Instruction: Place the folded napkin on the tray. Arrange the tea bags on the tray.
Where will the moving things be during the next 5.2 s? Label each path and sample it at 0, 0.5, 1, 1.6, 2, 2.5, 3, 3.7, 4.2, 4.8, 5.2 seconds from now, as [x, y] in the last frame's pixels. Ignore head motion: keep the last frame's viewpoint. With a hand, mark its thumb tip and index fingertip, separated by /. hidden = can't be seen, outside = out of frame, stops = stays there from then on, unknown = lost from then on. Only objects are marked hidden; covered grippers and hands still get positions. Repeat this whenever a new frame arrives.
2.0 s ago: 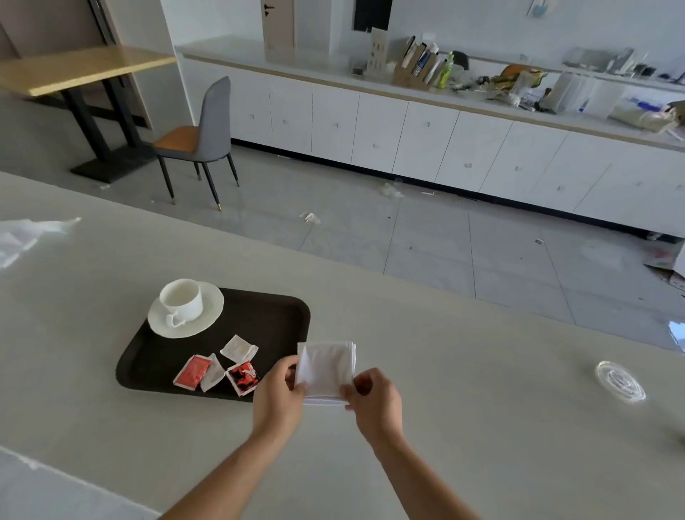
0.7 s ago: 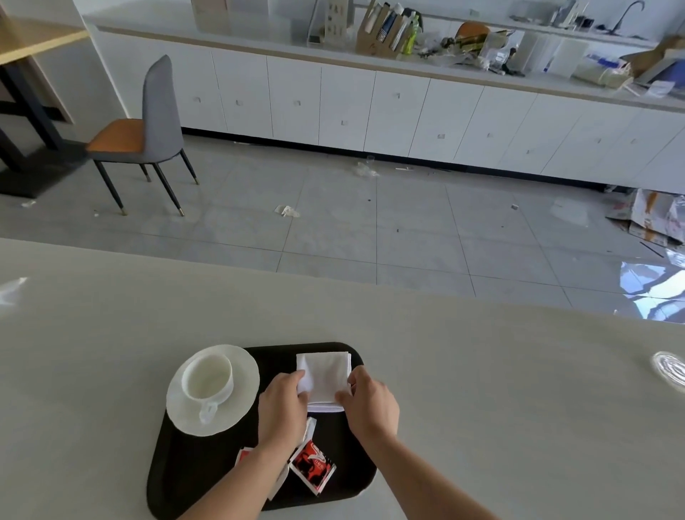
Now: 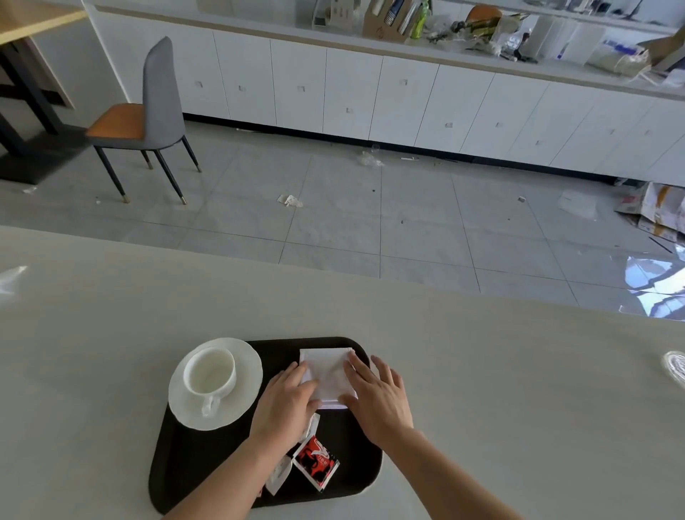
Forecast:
red tea bag packet: hidden hidden hidden [253, 465] [248, 459] [342, 465] [350, 460] stops
red and black tea bag packet: [316, 463] [316, 463] [316, 463] [332, 449] [333, 450] [330, 442] hidden hidden hidden hidden hidden
white and brown tea bag: [278, 475] [278, 475] [278, 475] [278, 475] [278, 475] [278, 475] [274, 458] [259, 447] [229, 461] [267, 437] [272, 430]
white and brown tea bag: [310, 427] [310, 427] [310, 427] [310, 427] [310, 427] [310, 427] [293, 422] [292, 430] [291, 439] [272, 469] [275, 464]
left hand: [316, 403]/[315, 386] [314, 404]/[315, 390] [266, 465]/[271, 454] [264, 487]/[244, 451] [245, 461]/[249, 439] [321, 457]/[325, 443] [276, 494]/[271, 477] [256, 474]/[256, 474] [222, 476]/[211, 484] [248, 466]/[243, 440] [279, 473]/[255, 457]
right hand: [342, 393]/[347, 358] [343, 398]/[355, 357] [338, 438]/[334, 423] [321, 463]/[337, 438] [329, 455]/[338, 433] [366, 447]/[357, 431] [303, 456]/[297, 436] [296, 455]/[298, 439] [285, 457]/[296, 438] [273, 459]/[278, 420] [295, 453]/[297, 456]

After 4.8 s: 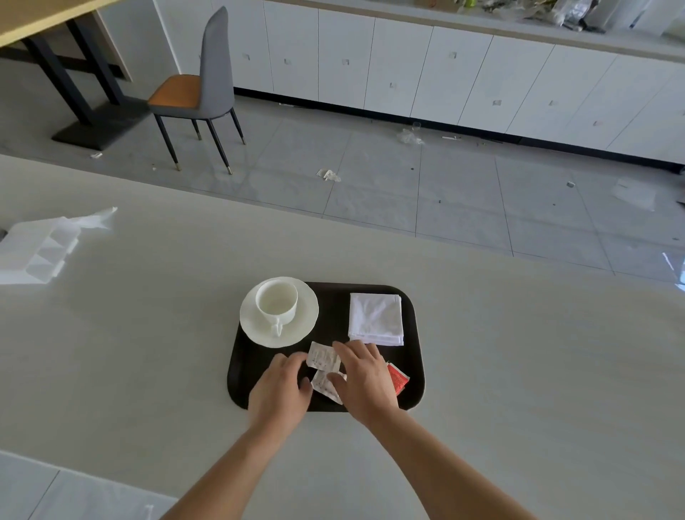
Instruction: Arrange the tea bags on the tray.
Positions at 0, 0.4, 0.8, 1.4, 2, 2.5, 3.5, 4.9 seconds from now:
red tea bag packet: [396, 378] [396, 378] [396, 378] [396, 378] [396, 378] hidden hidden [381, 385]
white and brown tea bag: [323, 357] [327, 354] [323, 350] [326, 349] [330, 348] [341, 372] [337, 370] [342, 383]
white and brown tea bag: [326, 385] [328, 383] [330, 378] [324, 375] [319, 353] [312, 377] [337, 383] hidden
left hand: [307, 378]/[303, 358] [333, 388]/[312, 373] [316, 373]/[317, 375] [309, 341]/[311, 350] [326, 380]/[324, 357] [318, 395]/[306, 388] [330, 369]/[324, 365] [339, 373]/[325, 359]
right hand: [329, 375]/[333, 345] [346, 375]/[348, 377] [339, 373]/[337, 367] [329, 371]/[332, 356] [342, 363]/[338, 363] [358, 359]/[354, 360] [353, 356]/[351, 347] [381, 361]/[380, 349]

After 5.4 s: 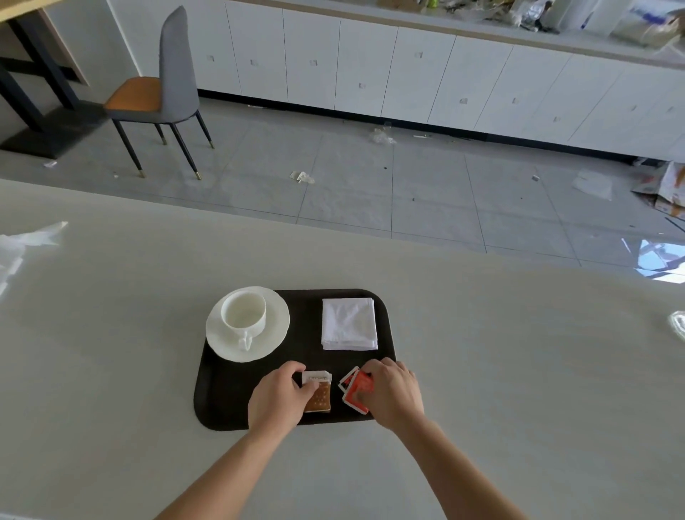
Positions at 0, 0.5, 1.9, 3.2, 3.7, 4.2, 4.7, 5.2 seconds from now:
red tea bag packet: [360, 392] [367, 378] [362, 383] [360, 385] [347, 393] stops
left hand: [315, 376]/[303, 360] [311, 373]/[304, 361] [313, 380]/[306, 365] [315, 385]/[307, 365] stops
right hand: [359, 388]/[361, 367] [371, 377]/[370, 368] [365, 373]/[370, 371] [361, 380]/[370, 367] [348, 389]/[355, 371] [333, 392]/[331, 369] [342, 388]/[349, 358] [347, 383]/[355, 362]

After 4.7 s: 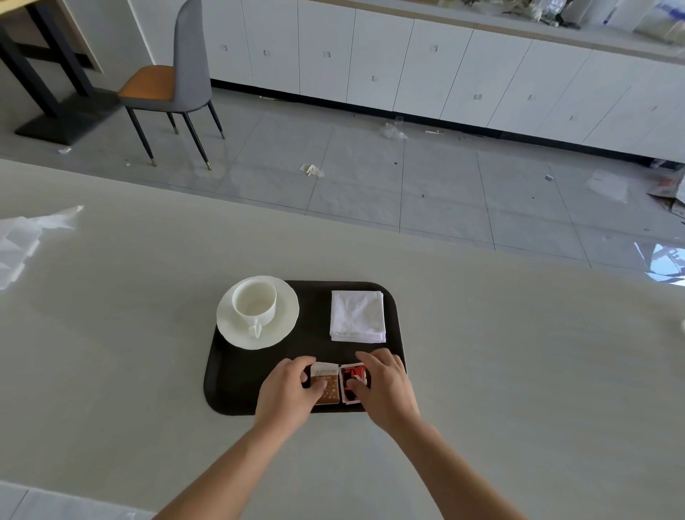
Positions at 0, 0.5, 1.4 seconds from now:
right hand: [350, 379]/[357, 349] [354, 375]/[363, 354] [361, 366]/[368, 352]

